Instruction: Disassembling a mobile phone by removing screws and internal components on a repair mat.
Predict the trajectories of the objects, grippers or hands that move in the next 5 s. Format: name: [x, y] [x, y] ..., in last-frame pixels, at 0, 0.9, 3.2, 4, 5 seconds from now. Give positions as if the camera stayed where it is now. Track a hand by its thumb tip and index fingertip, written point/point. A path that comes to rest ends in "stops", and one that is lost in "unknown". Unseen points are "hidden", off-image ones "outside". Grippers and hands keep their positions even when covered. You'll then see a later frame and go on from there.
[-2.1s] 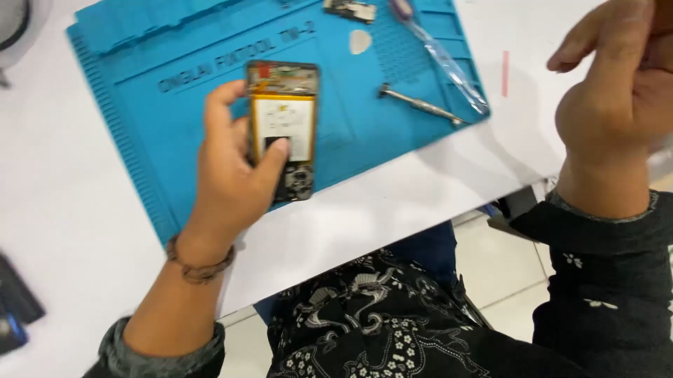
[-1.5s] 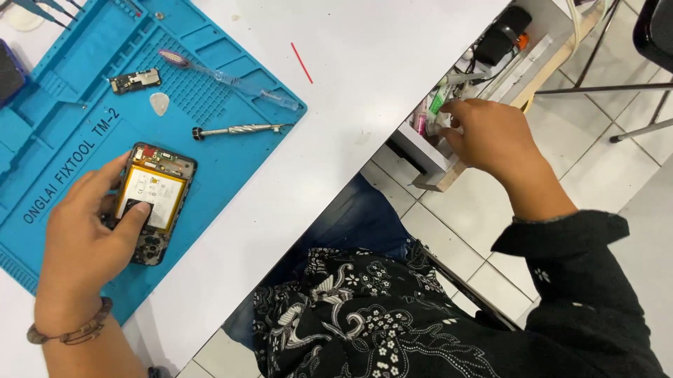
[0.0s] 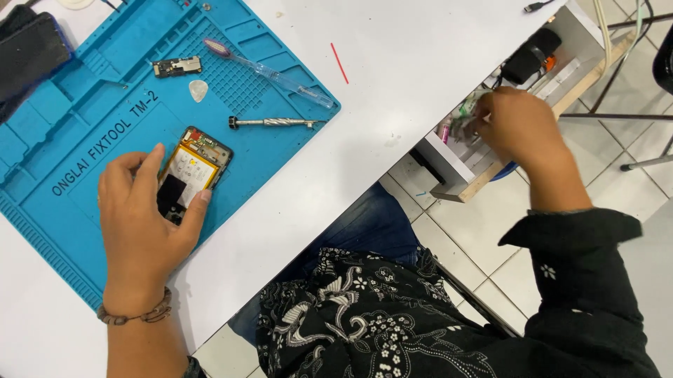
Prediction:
opened phone with exposed battery: [187, 181] [180, 186] stops
small white wipe: hidden hidden outside [163, 187] [164, 197]
left hand: [205, 192]/[161, 147] [279, 111]/[264, 72] [102, 122]/[14, 70] [193, 220]/[132, 180] [192, 221]/[133, 180]
right hand: [479, 124]/[481, 117] [496, 123]/[479, 126] outside [166, 179]/[167, 182] [175, 195]/[161, 192]

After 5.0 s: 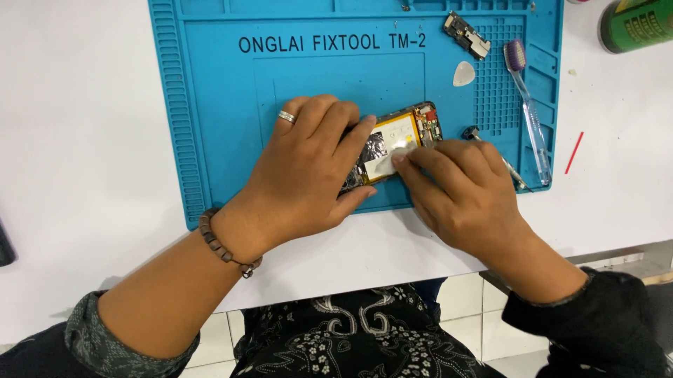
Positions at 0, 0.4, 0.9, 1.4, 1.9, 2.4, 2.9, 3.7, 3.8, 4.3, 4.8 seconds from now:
small white wipe: [391, 162] [387, 150] [394, 167] [389, 153] [399, 166] [394, 151] [392, 169] [388, 133] [391, 145] [390, 132] [391, 135]
right hand: [404, 168]/[398, 157] [404, 162]/[396, 152] [409, 179]/[398, 162] [405, 164]/[395, 152] [415, 175]/[404, 158] [412, 163]/[402, 151] [411, 178]/[399, 162] [410, 138]/[395, 131] [410, 151]/[396, 140] [408, 136]/[398, 132] [409, 143]/[396, 134]

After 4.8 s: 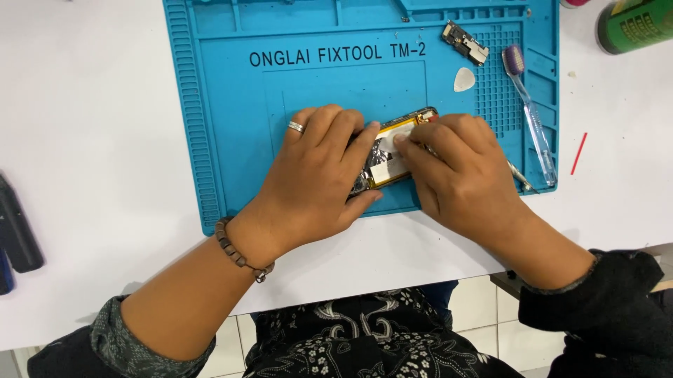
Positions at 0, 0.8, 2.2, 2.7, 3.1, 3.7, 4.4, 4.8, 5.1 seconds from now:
small white wipe: [393, 143] [393, 141] [397, 153] [394, 152] [397, 169] [408, 163] [413, 152] [415, 166] [399, 174]
right hand: [411, 150]/[398, 142] [401, 141]/[403, 137] [407, 161]/[402, 151] [399, 161]/[398, 147] [403, 196]/[407, 167] [412, 197]/[420, 162] [419, 175]/[423, 151] [423, 188]/[425, 167] [409, 197]/[408, 172]

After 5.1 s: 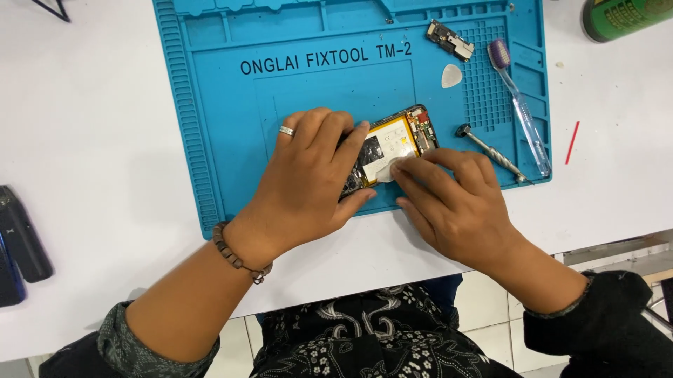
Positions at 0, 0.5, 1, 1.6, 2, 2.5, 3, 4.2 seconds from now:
left hand: [375, 196]/[365, 129] [374, 195]/[364, 129] [374, 195]/[364, 129] [374, 194]/[365, 128] [374, 195]/[365, 127] [374, 194]/[364, 128] [360, 146]/[377, 135] [360, 141]/[366, 148]
right hand: [400, 193]/[398, 169] [394, 184]/[388, 167] [392, 186]/[386, 167] [391, 181]/[386, 164] [390, 179]/[386, 162] [390, 191]/[386, 169] [391, 187]/[388, 169] [396, 171]/[395, 171]

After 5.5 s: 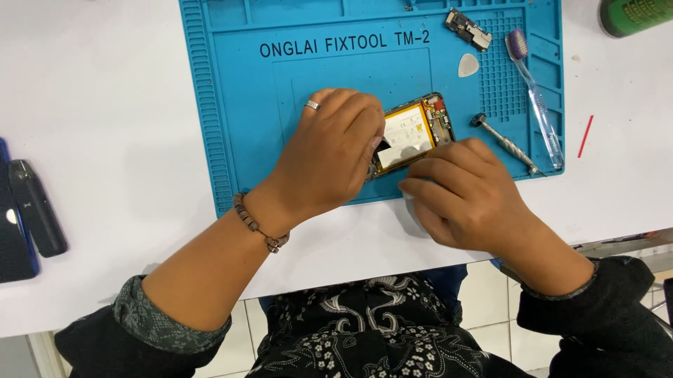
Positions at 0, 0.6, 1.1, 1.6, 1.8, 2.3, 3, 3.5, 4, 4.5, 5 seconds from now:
left hand: [374, 132]/[376, 135] [366, 128]/[371, 139] [366, 129]/[371, 142] [365, 128]/[371, 139] [365, 128]/[370, 139] [363, 129]/[366, 139] [390, 172]/[382, 124] [393, 174]/[394, 115] [392, 172]/[373, 139] stops
right hand: [415, 185]/[403, 181] [421, 192]/[410, 188] [412, 147]/[397, 128] [412, 141]/[388, 121] [410, 139]/[386, 121] [405, 140]/[387, 120] [408, 137]/[386, 121] [419, 139]/[418, 123] [414, 140]/[411, 126] [408, 141]/[402, 133] [408, 140]/[392, 124]

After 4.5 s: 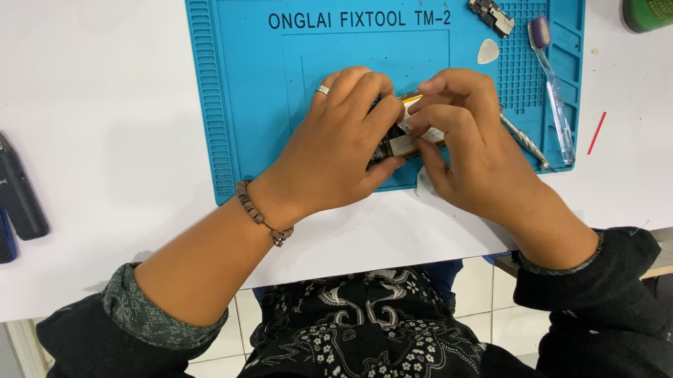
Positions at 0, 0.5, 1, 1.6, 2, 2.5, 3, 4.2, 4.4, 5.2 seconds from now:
right hand: [425, 128]/[422, 118] [425, 127]/[412, 109] [419, 122]/[408, 107] [419, 120]/[407, 107] [422, 126]/[415, 114] [427, 131]/[423, 108] [424, 126]/[413, 106] [414, 120]/[398, 98] [418, 124]/[396, 102] [422, 130]/[406, 117]

